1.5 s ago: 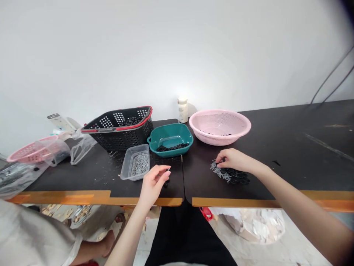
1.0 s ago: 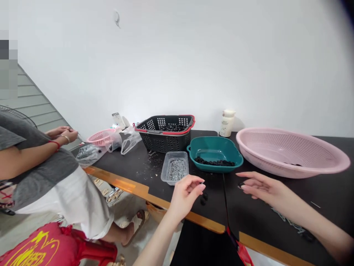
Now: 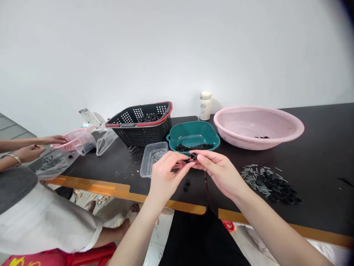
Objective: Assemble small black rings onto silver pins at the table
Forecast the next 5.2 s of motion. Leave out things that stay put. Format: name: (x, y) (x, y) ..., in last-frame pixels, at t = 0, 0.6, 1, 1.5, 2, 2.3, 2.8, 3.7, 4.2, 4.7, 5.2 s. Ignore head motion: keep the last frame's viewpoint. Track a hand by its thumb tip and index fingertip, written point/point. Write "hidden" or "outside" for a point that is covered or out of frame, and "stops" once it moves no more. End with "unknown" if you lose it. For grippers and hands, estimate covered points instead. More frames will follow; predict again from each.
small black ring: (194, 156) (179, 164) (167, 168) (164, 170) (168, 168) (169, 169) (172, 171) (173, 172) (170, 176) (173, 183) (178, 183)
black ring with silver pin: (188, 160) (173, 168) (164, 173) (161, 174) (165, 172) (166, 173) hidden hidden hidden hidden hidden
left hand: (192, 163)/(190, 160) (176, 168)/(172, 164) (160, 176)/(156, 174) (157, 177)/(153, 175) (161, 176)/(157, 174) (162, 177)/(158, 175) (163, 179)/(160, 179) (163, 180)/(160, 179) (163, 181)/(158, 181) (167, 188)/(163, 178) (173, 188)/(170, 179)
right hand: (196, 156)/(191, 152) (175, 163)/(170, 162) (160, 168)/(159, 167) (155, 170)/(156, 168) (161, 168)/(159, 168) (162, 169)/(162, 169) (162, 170)/(162, 175) (163, 170)/(164, 176) (158, 175)/(159, 185) (160, 183)/(163, 195) (172, 189)/(171, 186)

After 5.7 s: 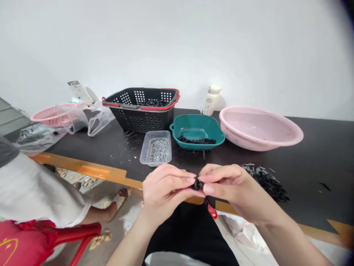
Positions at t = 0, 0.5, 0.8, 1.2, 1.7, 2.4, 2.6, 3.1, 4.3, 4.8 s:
small black ring: (199, 184) (201, 193) (199, 197) (194, 191) (198, 196) (195, 183) (194, 180) (192, 174) stops
black ring with silver pin: (195, 185) (197, 193) (196, 197) (192, 191) (196, 196) (194, 184) (193, 180) (192, 174) stops
left hand: (203, 190)/(194, 184) (207, 200)/(196, 191) (203, 202)/(201, 189) (199, 196)/(197, 186) (205, 196)/(199, 189) (186, 144)/(185, 141) (192, 136)/(191, 135) (200, 140)/(197, 139) (198, 183)/(192, 177) (200, 184)/(194, 181)
right hand: (201, 190)/(202, 184) (205, 198)/(197, 199) (200, 198)/(195, 205) (197, 191)/(189, 191) (199, 190)/(197, 203) (206, 174)/(199, 171) (193, 175)/(187, 168) (249, 169)/(241, 165) (199, 176)/(204, 174) (201, 180)/(208, 188)

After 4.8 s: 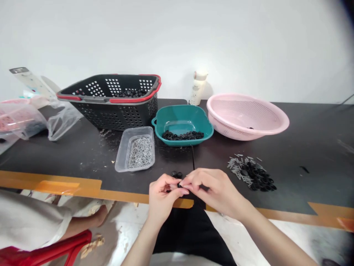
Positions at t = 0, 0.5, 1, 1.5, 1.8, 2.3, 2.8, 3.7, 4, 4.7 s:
small black ring: (179, 185) (177, 181) (179, 183) (187, 187) (187, 186) (187, 188) (184, 187) (185, 196) (187, 200) (187, 199)
silver pin: (181, 182) (181, 182) (182, 183) (190, 185) hidden hidden hidden hidden hidden hidden
small black ring: hidden hidden (242, 163) (197, 179) (191, 182) (191, 185) (187, 185) (187, 195) (190, 199) (190, 198)
left hand: (187, 189)/(180, 186) (183, 182)/(179, 178) (182, 184)/(182, 181) (197, 188)/(190, 185) (193, 189)/(189, 186) (192, 189)/(188, 192) (195, 192)/(186, 188) (191, 197)/(185, 189) (194, 203)/(187, 192) (194, 207)/(192, 193)
right hand: (187, 187)/(196, 197) (241, 162)/(238, 159) (243, 168)/(235, 161) (199, 184)/(192, 174) (193, 186)/(187, 177) (193, 189)/(186, 181) (188, 188)/(187, 192) (190, 198)/(185, 191) (191, 205)/(189, 195) (190, 204)/(189, 200)

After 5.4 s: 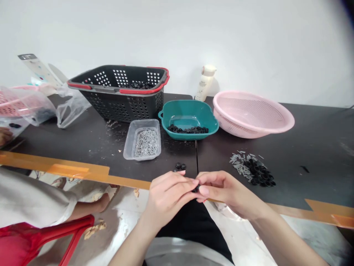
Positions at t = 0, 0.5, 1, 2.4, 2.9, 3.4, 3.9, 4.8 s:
small black ring: (195, 189) (195, 184) (200, 193) (197, 195) (204, 176) (194, 170) (187, 165) (187, 165)
small black ring: (197, 188) (197, 182) (203, 193) (199, 195) (205, 176) (195, 169) (187, 165) (187, 165)
left hand: (202, 192)/(200, 186) (201, 189)/(197, 179) (209, 199)/(203, 188) (211, 203)/(203, 192) (199, 181)/(197, 167) (184, 125)/(181, 123) (189, 119)/(187, 119) (189, 174)/(186, 170)
right hand: (197, 190)/(194, 193) (197, 187)/(194, 184) (204, 197)/(196, 193) (199, 197)/(205, 205) (202, 179)/(203, 179) (192, 167)/(191, 168) (208, 157)/(202, 149) (197, 169)/(193, 168)

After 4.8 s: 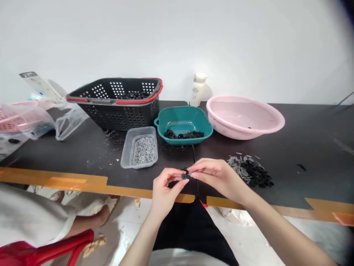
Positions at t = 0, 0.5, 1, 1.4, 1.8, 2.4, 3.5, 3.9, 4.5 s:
small black ring: (185, 177) (186, 179) (186, 179) (186, 177) (186, 176) (183, 177) (184, 178) (187, 185) (186, 196)
small black ring: hidden hidden hidden hidden (241, 161) (196, 171) (187, 177) (189, 183) (189, 197)
left hand: (186, 180)/(183, 176) (187, 182)/(182, 168) (185, 182)/(185, 170) (184, 179)/(191, 173) (184, 178)/(187, 168) (185, 180)/(186, 175) (185, 181)/(184, 178) (189, 188)/(186, 185) (205, 210)/(191, 190)
right hand: (192, 174)/(189, 173) (194, 178)/(200, 183) (197, 179)/(196, 186) (220, 157)/(225, 155) (244, 162)/(242, 161) (196, 176)/(197, 169) (188, 183)/(187, 175) (193, 191)/(192, 182) (194, 205)/(200, 192)

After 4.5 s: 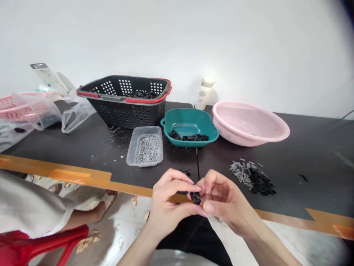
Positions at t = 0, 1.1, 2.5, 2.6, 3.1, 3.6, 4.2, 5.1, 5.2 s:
small black ring: (194, 197) (199, 204) (199, 199) (198, 197) (199, 197) (198, 199) (192, 190) hidden hidden
small black ring: (197, 198) (202, 203) (201, 198) (201, 196) (201, 196) (201, 199) (195, 190) hidden hidden
left hand: (214, 212)/(200, 192) (202, 207)/(199, 200) (206, 206)/(204, 192) (206, 203)/(204, 190) (205, 203)/(203, 189) (206, 206)/(202, 191) (199, 195)/(199, 187) (190, 132)/(187, 131) (191, 135)/(187, 134)
right hand: (203, 206)/(208, 194) (204, 209)/(209, 203) (202, 201)/(200, 201) (202, 202)/(205, 200) (202, 201)/(206, 197) (201, 201)/(199, 204) (195, 190)/(200, 208) (200, 174)/(192, 174) (196, 176)/(188, 173)

